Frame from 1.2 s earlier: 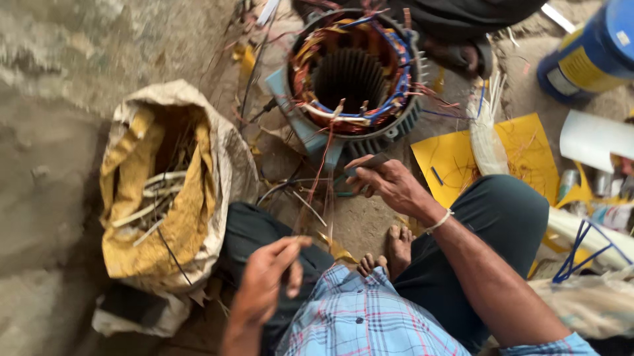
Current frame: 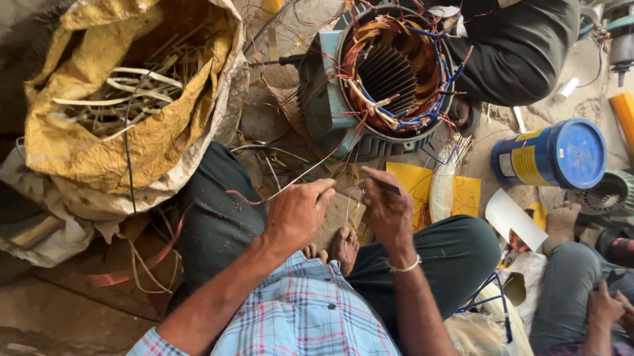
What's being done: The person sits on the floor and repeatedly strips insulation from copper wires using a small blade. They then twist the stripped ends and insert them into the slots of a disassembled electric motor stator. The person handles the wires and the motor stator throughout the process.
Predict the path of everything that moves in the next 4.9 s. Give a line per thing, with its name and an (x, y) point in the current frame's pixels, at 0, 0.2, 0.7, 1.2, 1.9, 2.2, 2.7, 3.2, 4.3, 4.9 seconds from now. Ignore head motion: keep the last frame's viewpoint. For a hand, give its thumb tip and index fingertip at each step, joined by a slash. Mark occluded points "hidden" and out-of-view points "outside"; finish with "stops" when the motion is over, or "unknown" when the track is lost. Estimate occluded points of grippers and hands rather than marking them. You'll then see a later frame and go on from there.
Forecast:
small dark blade: (388, 187) (374, 173) hidden hidden hidden hidden hidden (328, 211) hidden hidden
copper lead wire: (345, 168) (336, 174) (322, 194) (323, 197) (320, 185) (324, 182) (331, 177) (333, 175) (317, 171) (319, 164)
left hand: (335, 193)/(331, 182) (325, 207)/(323, 198) (311, 223)/(307, 226) (305, 236)/(303, 233) (293, 234)/(293, 221) (293, 234)/(290, 226) (294, 241)/(292, 240) (276, 224)/(277, 223) (282, 220)/(279, 230) (279, 227)/(286, 234)
right hand: (365, 182)/(362, 168) (364, 176)/(361, 162) (335, 216)/(323, 202) (347, 208)/(331, 189) (318, 223)/(303, 208) (320, 212)/(311, 192) (311, 226)/(302, 215) (314, 231)/(306, 226) (342, 160)/(338, 141) (310, 205)/(291, 188)

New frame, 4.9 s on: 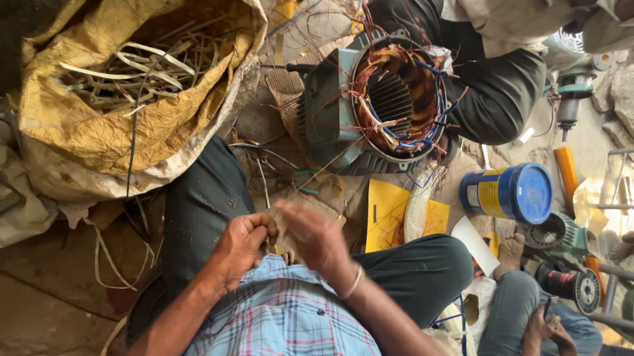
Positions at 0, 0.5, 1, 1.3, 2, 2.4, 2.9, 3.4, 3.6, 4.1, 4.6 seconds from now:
small dark blade: hidden hidden hidden hidden hidden hidden (335, 198) (382, 190) (384, 183) hidden hidden
copper lead wire: (319, 172) (318, 181) (319, 177) (307, 169) (312, 174) (320, 173) (310, 170) (336, 183) (344, 183) (335, 185) (334, 179)
left hand: (269, 230)/(276, 238) (260, 228)/(262, 229) (276, 224)/(273, 234) (271, 210)/(264, 219) (264, 222)/(267, 230) (261, 224)/(263, 224) (246, 216)/(251, 211) (302, 233)/(311, 231) (322, 264)/(324, 264) (302, 263)/(298, 261) (294, 249)/(291, 231)
right hand: (305, 211)/(291, 192) (308, 215)/(299, 203) (344, 204)/(337, 188) (327, 173)/(328, 156) (322, 189)/(315, 171) (312, 205)/(301, 187) (321, 209)/(314, 190) (363, 188)/(361, 173) (371, 182)/(367, 167) (334, 230)/(324, 220) (342, 203)/(331, 190)

